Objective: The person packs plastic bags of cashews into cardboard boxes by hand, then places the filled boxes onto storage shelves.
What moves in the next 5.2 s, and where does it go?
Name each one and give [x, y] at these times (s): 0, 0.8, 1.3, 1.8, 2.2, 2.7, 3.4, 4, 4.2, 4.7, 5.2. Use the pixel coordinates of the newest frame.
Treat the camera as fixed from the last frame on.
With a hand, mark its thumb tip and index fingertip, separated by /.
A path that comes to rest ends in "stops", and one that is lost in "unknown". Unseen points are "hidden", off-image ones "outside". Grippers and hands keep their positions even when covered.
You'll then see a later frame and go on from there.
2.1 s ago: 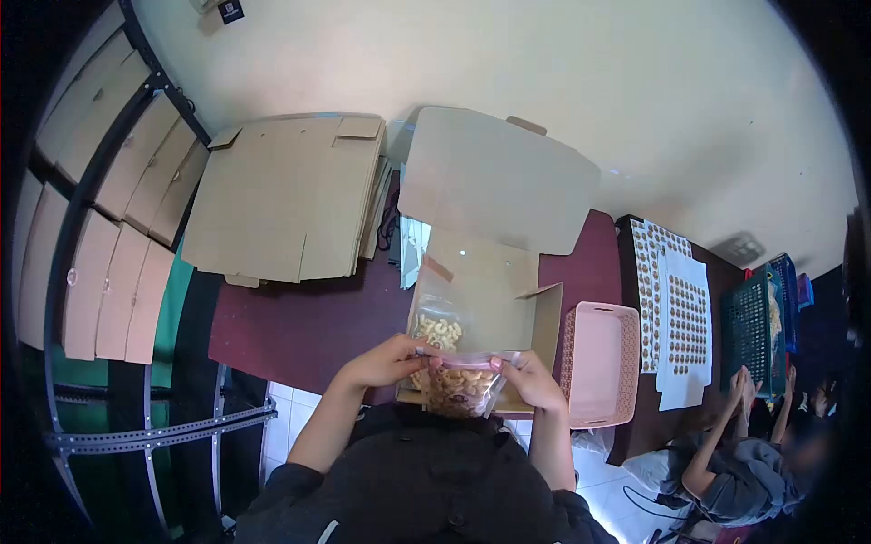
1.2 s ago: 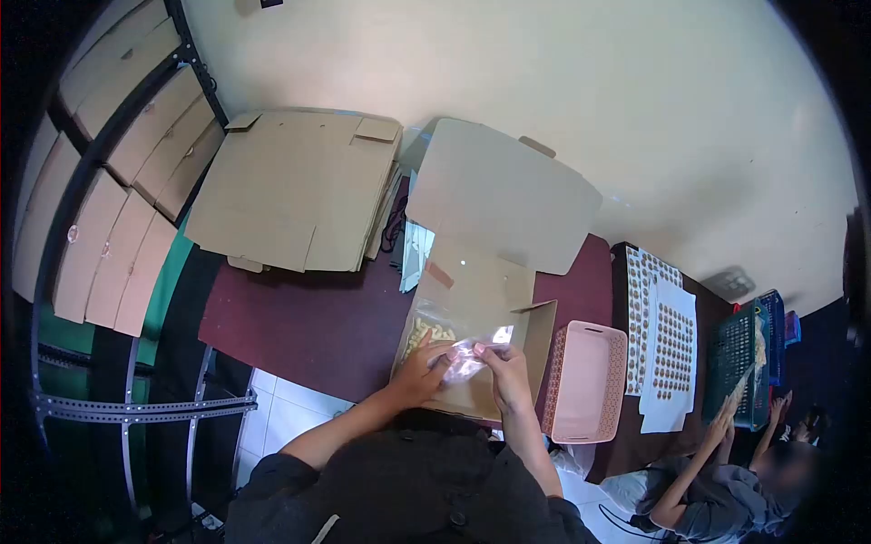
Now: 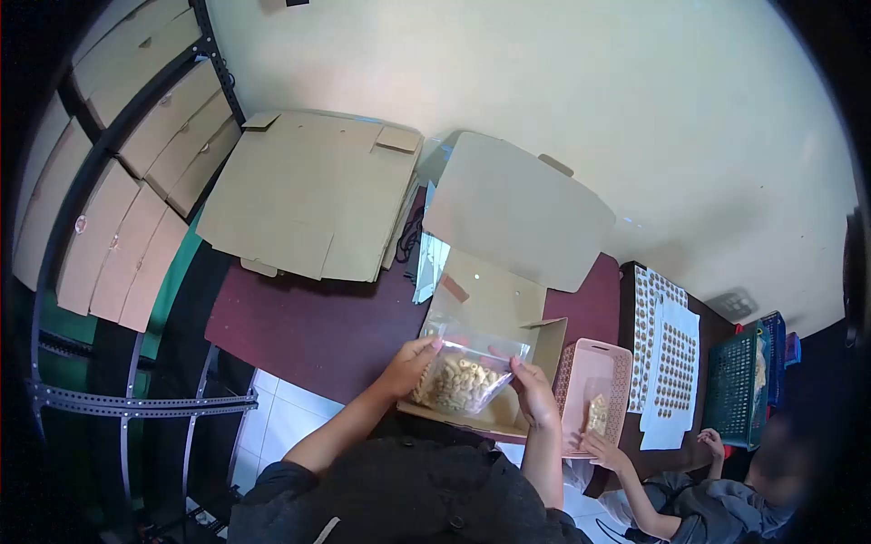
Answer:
clear zip bag of cashews: [467, 379] [472, 372] [470, 363] [472, 369] [510, 372] [471, 374] [480, 378] [500, 340] stops
left hand: [443, 348]/[457, 341] [459, 360]/[462, 361] [471, 368]/[457, 347] [470, 385]/[458, 352] [450, 386]/[436, 348] [445, 400]/[432, 351] [455, 393]/[457, 358] [495, 350]/[480, 325] [490, 354]/[480, 343] [495, 356]/[485, 339] [495, 364]/[486, 337]
right hand: [512, 360]/[489, 361] [484, 350]/[493, 337] [480, 367]/[493, 348] [484, 370]/[490, 352] [527, 366]/[527, 365] [473, 373]/[481, 366] [482, 378]/[493, 373] [499, 355]/[512, 346] [495, 358]/[502, 352] [512, 353]/[509, 344] [503, 351]/[505, 341]

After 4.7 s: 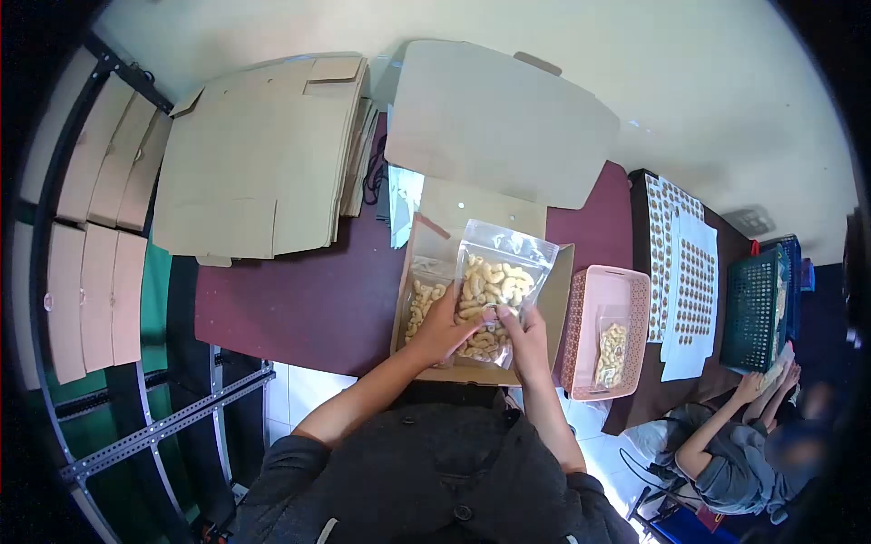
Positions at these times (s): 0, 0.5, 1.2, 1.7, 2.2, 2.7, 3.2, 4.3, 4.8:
clear zip bag of cashews: [495, 294] [494, 292] [510, 320] [536, 363] [552, 383] [522, 370] [478, 330] [496, 309] [483, 316]
left hand: [487, 313]/[475, 288] [488, 321]/[475, 286] [503, 333]/[498, 322] [551, 362]/[543, 357] [570, 379]/[575, 373] [558, 391]/[546, 361] [481, 353]/[478, 336] [448, 310]/[449, 277] [419, 358]/[442, 325]
right hand: [508, 306]/[505, 292] [496, 307]/[499, 290] [531, 339]/[527, 320] [562, 355]/[555, 355] [596, 356]/[572, 362] [552, 380]/[537, 341] [491, 334]/[518, 294] [510, 338]/[497, 326] [481, 337]/[501, 331]

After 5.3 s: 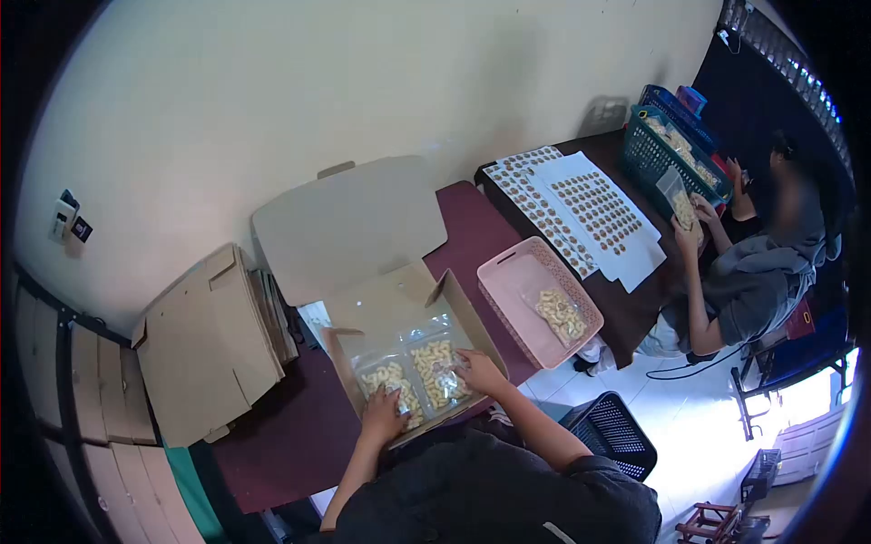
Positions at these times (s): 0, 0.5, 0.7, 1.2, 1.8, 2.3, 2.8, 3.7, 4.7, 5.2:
clear zip bag of cashews: [558, 313] [555, 309] [554, 310] [531, 314] [525, 300] [468, 332] [427, 348] [389, 365] [384, 372] [375, 372]
left hand: [411, 414]/[400, 391] [511, 320]/[513, 309] [545, 316]/[539, 311] [540, 311]/[531, 307] [523, 300]/[511, 294] [465, 336]/[458, 329] [420, 354]/[410, 335] [382, 372]/[363, 351] [393, 394]/[364, 357] [369, 382]/[358, 361]
right hand: [451, 370]/[458, 352] [569, 311]/[566, 307] [570, 312]/[571, 305] [540, 309]/[541, 313] [534, 298]/[529, 294] [479, 336]/[483, 327] [437, 347]/[440, 336] [396, 364]/[402, 352] [380, 375]/[392, 347] [383, 379]/[383, 356]

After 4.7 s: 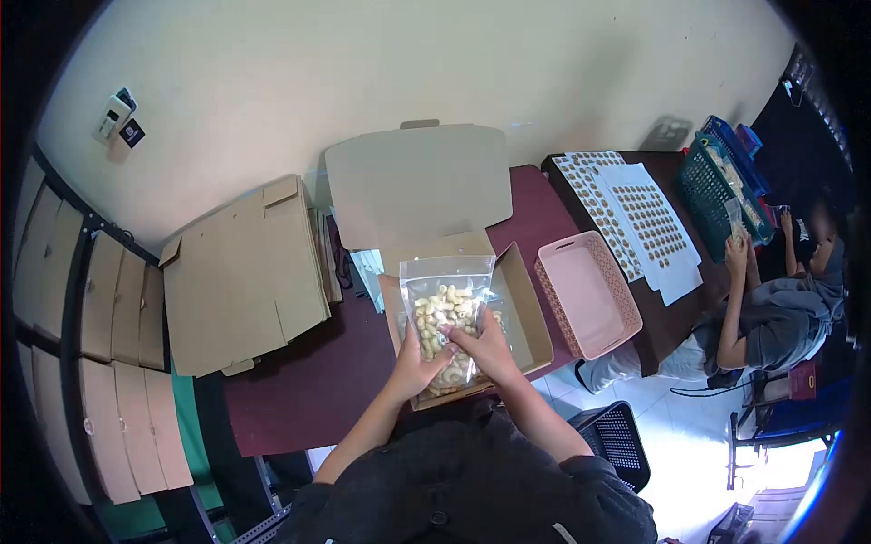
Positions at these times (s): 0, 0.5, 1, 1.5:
left hand: [455, 349]/[431, 307] [433, 333]/[422, 311] [443, 341]/[427, 311] [460, 356]/[433, 315]
right hand: [447, 328]/[460, 303] [449, 332]/[450, 310] [456, 338]/[460, 308] [463, 337]/[463, 315]

